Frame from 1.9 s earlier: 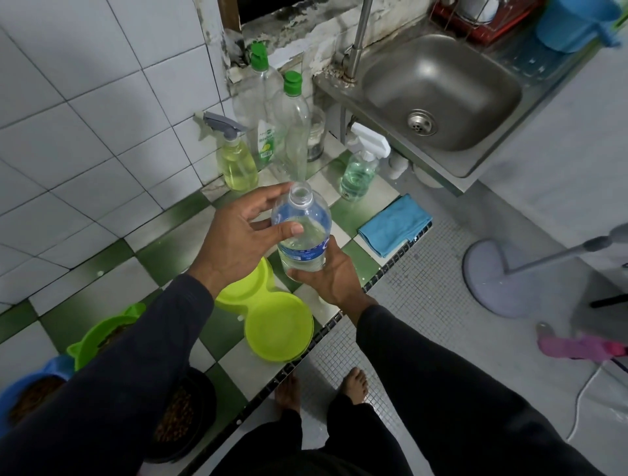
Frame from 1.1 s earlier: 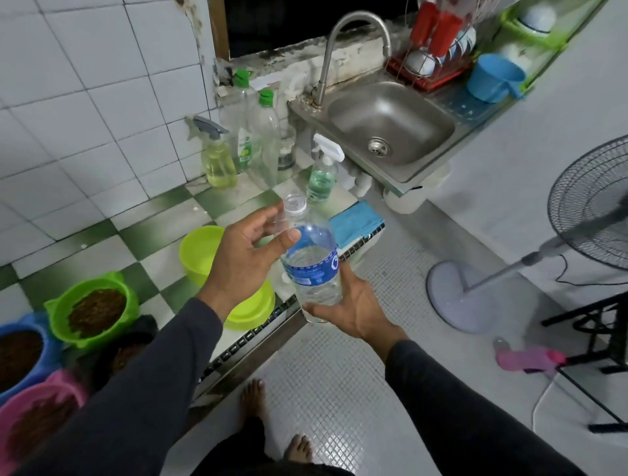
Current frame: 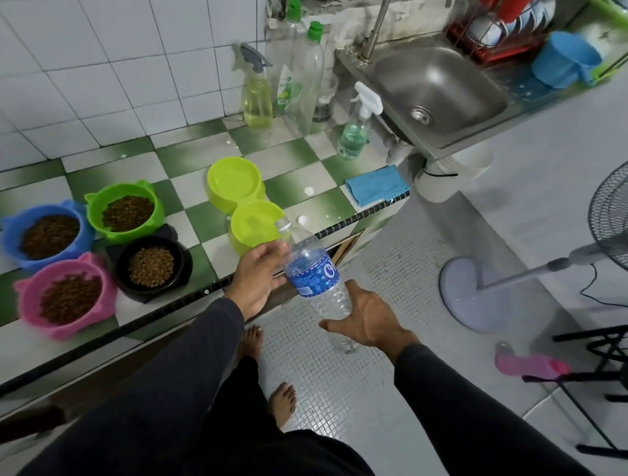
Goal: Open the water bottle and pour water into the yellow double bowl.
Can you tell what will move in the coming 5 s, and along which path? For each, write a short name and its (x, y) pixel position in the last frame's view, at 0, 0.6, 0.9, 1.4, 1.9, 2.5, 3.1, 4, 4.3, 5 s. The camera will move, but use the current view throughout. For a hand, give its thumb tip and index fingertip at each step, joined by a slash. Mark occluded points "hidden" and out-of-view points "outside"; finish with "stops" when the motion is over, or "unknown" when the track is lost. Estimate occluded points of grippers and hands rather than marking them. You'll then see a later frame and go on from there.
left hand: (287, 243)/(291, 245) (276, 245)/(285, 250) (274, 247)/(285, 253) (272, 248)/(282, 253) (270, 245)/(282, 252) stops

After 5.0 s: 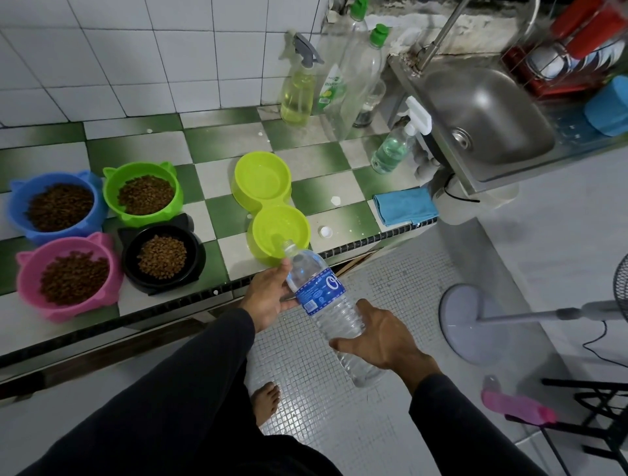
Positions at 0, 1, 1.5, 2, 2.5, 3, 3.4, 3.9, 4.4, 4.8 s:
clear water bottle with blue label: (330, 309) (327, 306) (330, 279) (322, 233) (322, 222) (322, 220) (321, 219) (320, 222) stops
left hand: (290, 258)/(302, 265) (294, 258)/(302, 265) (295, 230)/(300, 232) (285, 183)/(290, 188) (281, 181)/(292, 190) (278, 181)/(291, 190) (277, 183)/(288, 190) (275, 187)/(286, 195) stops
right hand: (330, 338)/(349, 316) (328, 342)/(344, 316) (329, 313)/(342, 285) (321, 267)/(337, 244) (324, 257)/(341, 235) (328, 252)/(344, 230) stops

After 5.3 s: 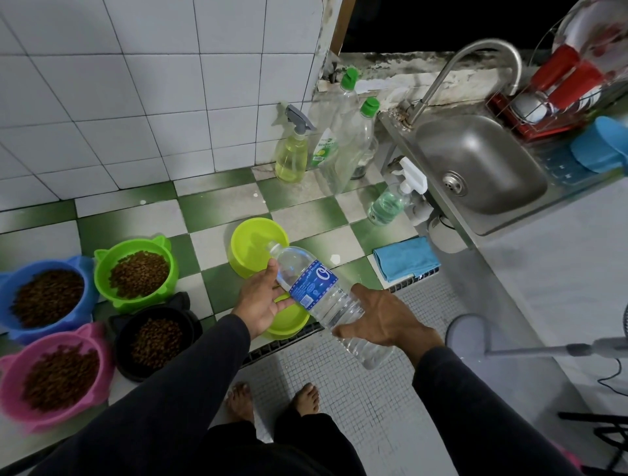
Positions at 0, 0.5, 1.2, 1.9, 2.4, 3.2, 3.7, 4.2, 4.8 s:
clear water bottle with blue label: (324, 300) (326, 301) (327, 300) (328, 278) (343, 242) (339, 229) (340, 235) (343, 233) (335, 235)
white bottle cap: hidden hidden hidden hidden hidden (333, 292) (333, 292) (333, 292) (349, 283)
left hand: (274, 262)/(285, 267) (276, 263)/(286, 268) (277, 262)/(288, 267) (293, 234)/(295, 237) (329, 206)/(321, 184) (351, 221)/(344, 182) (348, 232)/(342, 195) (326, 237)/(327, 196) (331, 269)/(329, 229)
right hand: (334, 331)/(350, 304) (334, 332)/(351, 305) (336, 331)/(353, 305) (331, 317)/(347, 289) (332, 282)/(351, 253) (322, 261)/(333, 235) (325, 263)/(333, 239) (329, 301)/(336, 280) (341, 290)/(347, 277)

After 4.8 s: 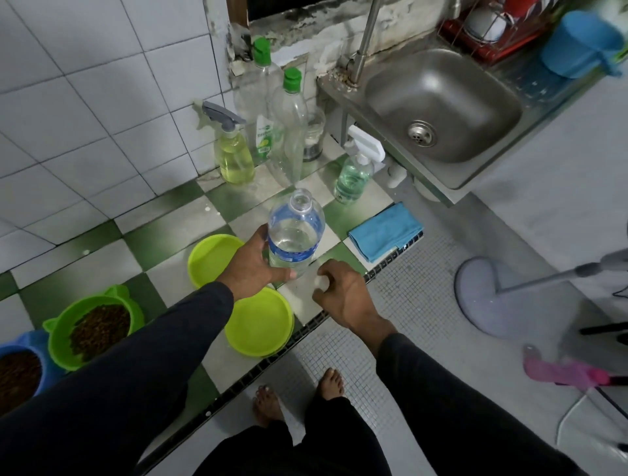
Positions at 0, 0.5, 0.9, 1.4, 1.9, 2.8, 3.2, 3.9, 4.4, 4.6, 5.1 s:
white bottle cap: (322, 283) (313, 189) (297, 192) (298, 195) stops
left hand: (298, 275)/(286, 231) (295, 272)/(285, 231) (295, 271)/(285, 230) (295, 273)/(285, 232) (298, 275)/(286, 227) (299, 262)/(285, 217) (298, 262)/(285, 217) (298, 262)/(283, 219) (299, 263)/(282, 215) (287, 260)/(263, 209) (217, 322)/(192, 275)
right hand: (316, 292)/(320, 276) (305, 198)/(323, 191) (293, 207)/(302, 194) (276, 210)/(318, 193) (279, 213)/(289, 173) (301, 211)/(287, 191) (278, 215)/(290, 185) (288, 207)/(291, 188) (293, 207)/(296, 183) (293, 216)/(293, 173) (273, 287)/(291, 223)

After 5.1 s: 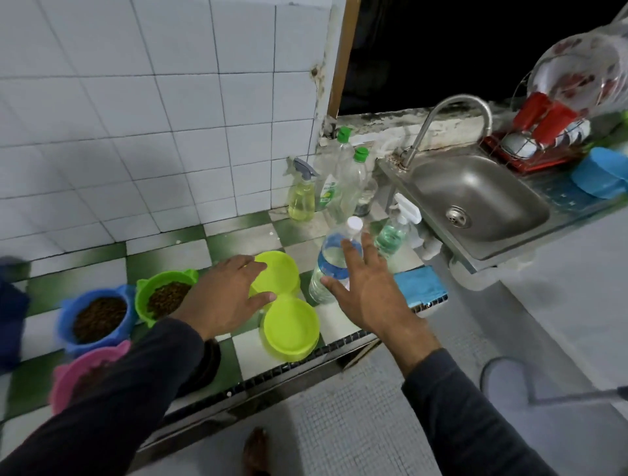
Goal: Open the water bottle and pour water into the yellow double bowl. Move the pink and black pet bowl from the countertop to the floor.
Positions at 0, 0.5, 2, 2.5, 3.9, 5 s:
pink cat-ear pet bowl with kibble: (86, 375) (86, 375) (86, 375) (112, 384) outside hidden
black cat-ear pet bowl with kibble: (199, 363) (199, 363) (199, 363) (189, 359) (98, 283) outside
left hand: (276, 294)/(265, 260) (206, 401)/(189, 371) (59, 416)/(56, 423) (67, 413)/(68, 416) outside unknown
right hand: (323, 275)/(344, 237) (284, 376)/(298, 334) (177, 368)/(205, 352) (200, 363)/(218, 358) (116, 286)/(135, 277) outside

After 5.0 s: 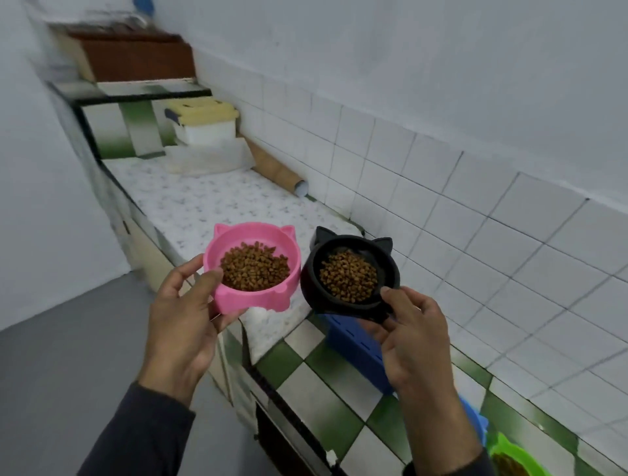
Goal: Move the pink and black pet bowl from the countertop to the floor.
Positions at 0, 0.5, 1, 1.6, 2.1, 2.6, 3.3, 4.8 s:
pink cat-ear pet bowl with kibble: (252, 266) (27, 247) outside outside outside outside (17, 280) (49, 322)
black cat-ear pet bowl with kibble: (349, 276) (151, 235) (51, 209) outside outside (2, 204) (62, 267) (96, 306)
left hand: (219, 271)/(212, 258) outside outside outside outside outside (7, 291)/outside (42, 330)/(33, 329)
right hand: (384, 289)/(392, 286) (171, 236)/(188, 233) (70, 205)/(86, 200) (14, 184)/(29, 180) outside (13, 199)/(26, 195) (71, 265)/(78, 260) (103, 304)/(109, 298)

